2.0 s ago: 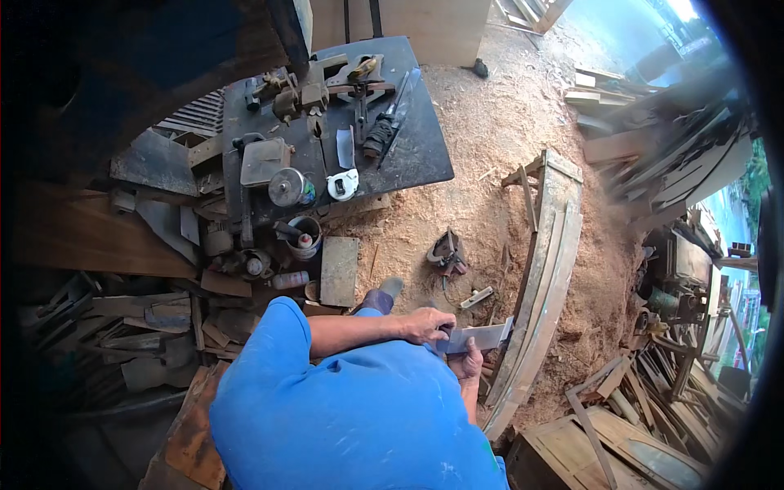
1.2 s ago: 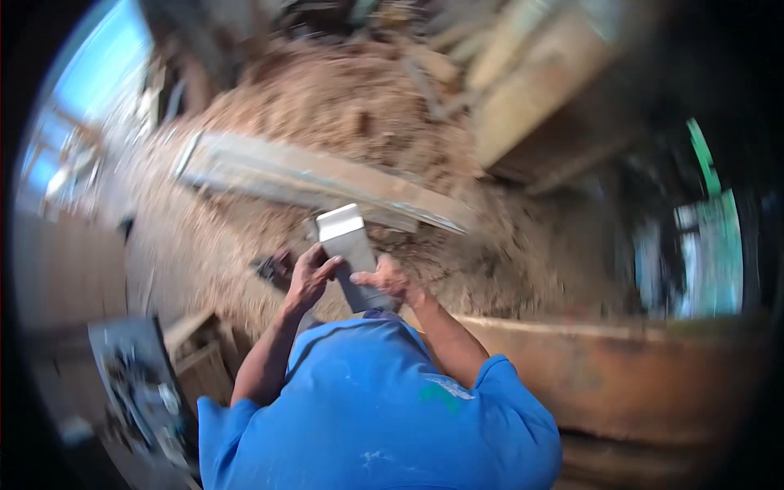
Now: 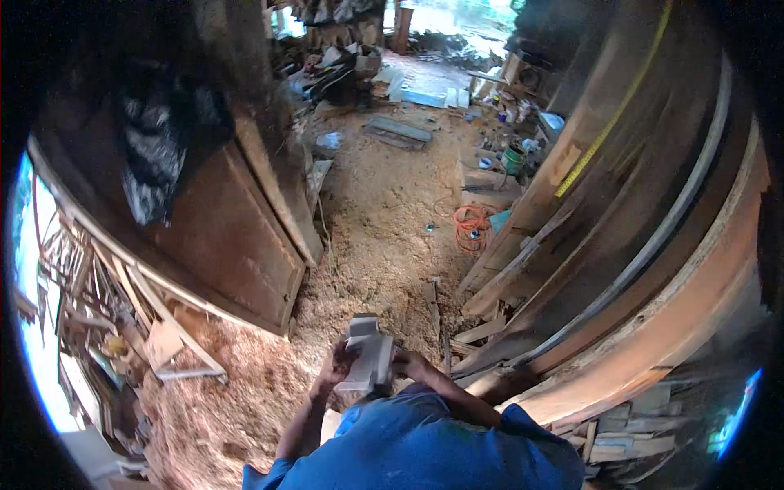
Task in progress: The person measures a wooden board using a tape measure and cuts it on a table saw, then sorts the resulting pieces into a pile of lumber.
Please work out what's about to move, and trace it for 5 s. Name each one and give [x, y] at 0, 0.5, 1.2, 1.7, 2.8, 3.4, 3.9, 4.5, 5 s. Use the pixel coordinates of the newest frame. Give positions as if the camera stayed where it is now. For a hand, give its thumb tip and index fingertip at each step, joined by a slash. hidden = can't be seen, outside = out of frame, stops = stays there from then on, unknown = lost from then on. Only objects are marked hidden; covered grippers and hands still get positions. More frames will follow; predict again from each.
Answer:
flattened white cardboard box: [366, 359] [374, 248] [382, 166] [405, 114] [422, 57] [429, 39] [434, 36] [431, 40] [428, 45]
left hand: [357, 356]/[357, 337] [327, 303]/[326, 299] [359, 160]/[359, 160] [392, 117]/[392, 116] [419, 58]/[419, 58] [424, 42]/[421, 42] [429, 39]/[429, 42] [420, 43]/[419, 45] [425, 47]/[425, 49]
right hand: [395, 368]/[391, 360] [444, 365]/[446, 369] [461, 215]/[463, 220] [435, 191]/[433, 194] [428, 65]/[427, 67] [435, 42]/[433, 44] [439, 39]/[439, 40] [435, 43]/[435, 43] [432, 47]/[431, 48]

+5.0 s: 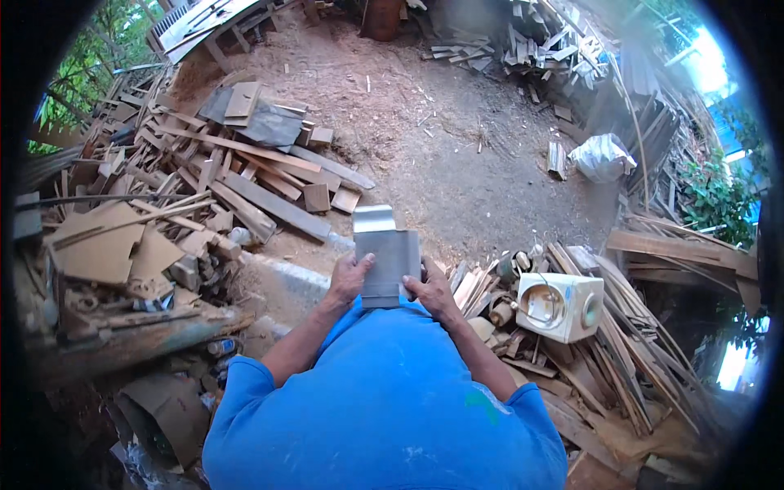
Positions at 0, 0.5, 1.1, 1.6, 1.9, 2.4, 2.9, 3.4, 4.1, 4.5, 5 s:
flattened white cardboard box: [386, 260] [344, 122] [302, 37] [223, 16] [216, 22] stops
yellow measuring tape strip: hidden hidden [226, 6] [226, 6] [225, 1] outside outside stops
left hand: [372, 255]/[376, 249] [342, 128]/[338, 126] [303, 51]/[298, 50] [221, 26]/[216, 28] [213, 30]/[209, 33] [198, 27]/[195, 31] [204, 7]/[199, 9] [220, 6]/[216, 8] [211, 6]/[213, 8] [217, 5]/[212, 7] [217, 6]/[211, 10]
right hand: [409, 278]/[410, 258] [467, 174]/[468, 171] [394, 41]/[395, 41] [283, 7]/[280, 7] [238, 11]/[236, 11] [250, 1]/[246, 0] outside stops

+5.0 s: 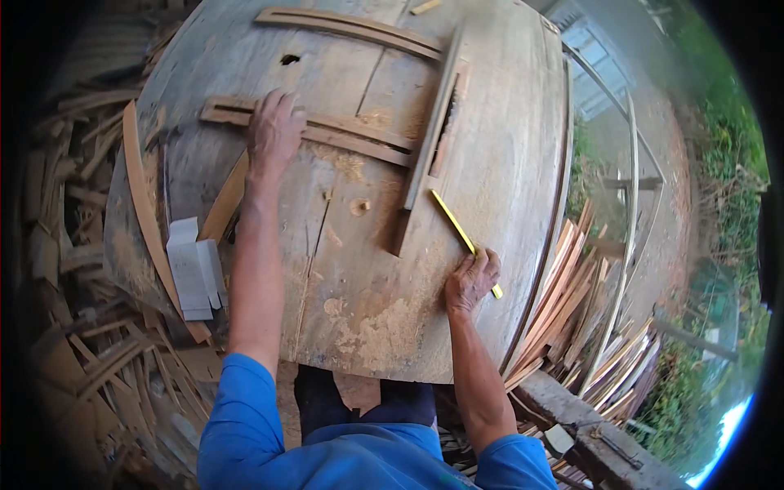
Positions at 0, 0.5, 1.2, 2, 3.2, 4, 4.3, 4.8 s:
yellow measuring tape strip: [468, 243] [468, 249] [485, 165] [457, 142] [440, 130] [442, 133] [439, 133] [434, 129]
wooden saw fence with two slotted arms: [435, 116] [437, 121] [375, 115] [379, 126] [361, 115] [344, 123] [337, 123] [334, 121]
left hand: [307, 109]/[282, 97] [425, 183]/[404, 144] [366, 156]/[350, 122] [358, 184]/[353, 141] [361, 176]/[334, 145] [326, 168]/[314, 146] [318, 167]/[307, 146] [323, 162]/[305, 142]
right hand: [471, 258]/[479, 249] [465, 260]/[472, 251] [488, 160]/[490, 157] [474, 140]/[474, 133] [467, 141]/[461, 128] [459, 138]/[460, 129] [455, 137]/[456, 126] [462, 134]/[457, 127]

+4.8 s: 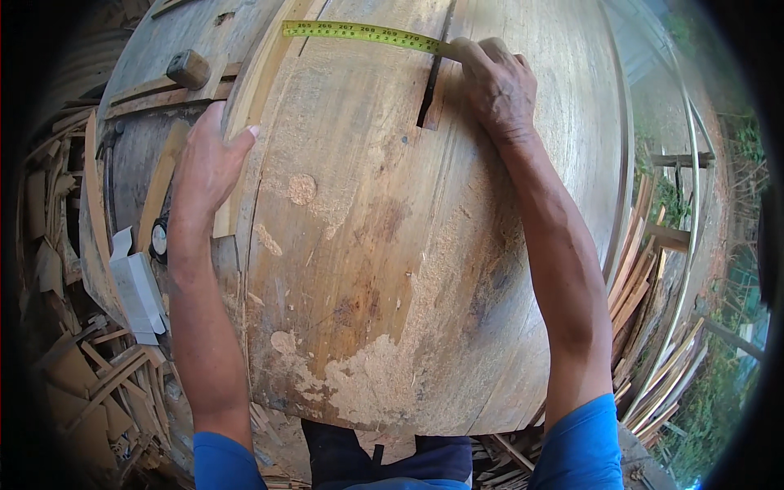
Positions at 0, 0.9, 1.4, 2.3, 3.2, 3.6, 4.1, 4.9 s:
yellow measuring tape strip: [410, 40] [421, 53] [427, 60] [431, 60] [427, 76] [409, 180] stops
wooden saw fence with two slotted arms: [258, 67] [245, 80] [249, 79] [249, 78] [281, 44] [287, 33] [303, 21] [310, 39]
left hand: [250, 128]/[230, 107] [241, 118]/[221, 99] [246, 124]/[222, 101] [241, 121]/[218, 112] [261, 125]/[240, 111] [266, 134]/[247, 116] [269, 132]/[255, 119] [272, 146]/[252, 125]
right hand: [471, 62]/[461, 49] [474, 50]/[470, 48] [471, 54]/[467, 49] [471, 58]/[465, 52] [504, 110]/[501, 103] [286, 77]/[244, 42] [193, 72]/[208, 74] [197, 89]/[204, 85]

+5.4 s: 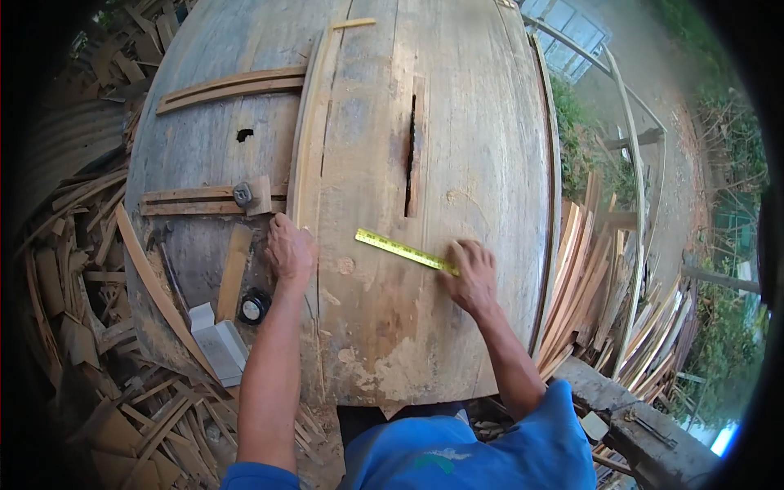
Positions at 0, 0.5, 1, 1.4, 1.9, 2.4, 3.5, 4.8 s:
yellow measuring tape strip: [416, 256] [446, 112] [406, 105] [392, 104] stops
wooden saw fence with two slotted arms: [307, 147] [304, 150] [301, 156] [298, 156] stops
right hand: [438, 269]/[447, 243] [473, 124]/[470, 121] [437, 116]/[438, 112] [425, 113]/[425, 108] stops

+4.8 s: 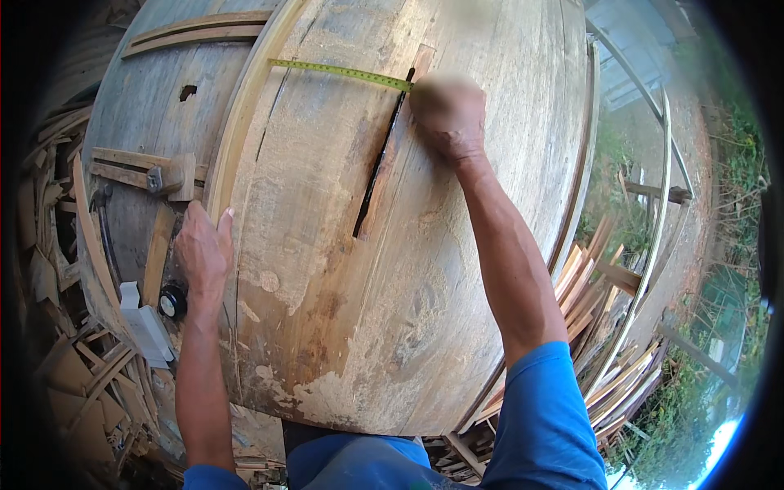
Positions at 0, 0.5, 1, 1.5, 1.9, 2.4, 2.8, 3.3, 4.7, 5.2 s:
yellow measuring tape strip: [374, 77] [378, 114] [349, 145] [352, 147] [352, 147] [352, 148] [350, 149] [348, 151] [372, 275] [391, 175]
wooden saw fence with two slotted arms: [239, 122] [240, 118] [229, 135] [229, 138] [229, 137] [234, 133] [233, 135] [232, 135] [242, 126] [235, 137]
left hand: [226, 212]/[204, 215] [230, 202]/[207, 200] [231, 196]/[209, 192] [230, 196]/[207, 192] [230, 195]/[207, 193] [231, 198]/[208, 195] [230, 197]/[208, 193] [230, 197]/[206, 195] [238, 207]/[213, 200] [233, 198]/[210, 193]
right hand: [430, 101]/[424, 87] [439, 145]/[437, 137] [411, 170]/[406, 164] [408, 169]/[404, 165] [409, 169]/[403, 163] [408, 171]/[403, 164] [409, 170]/[404, 164] [408, 171]/[401, 166] [333, 216]/[370, 185] [449, 212]/[449, 208]

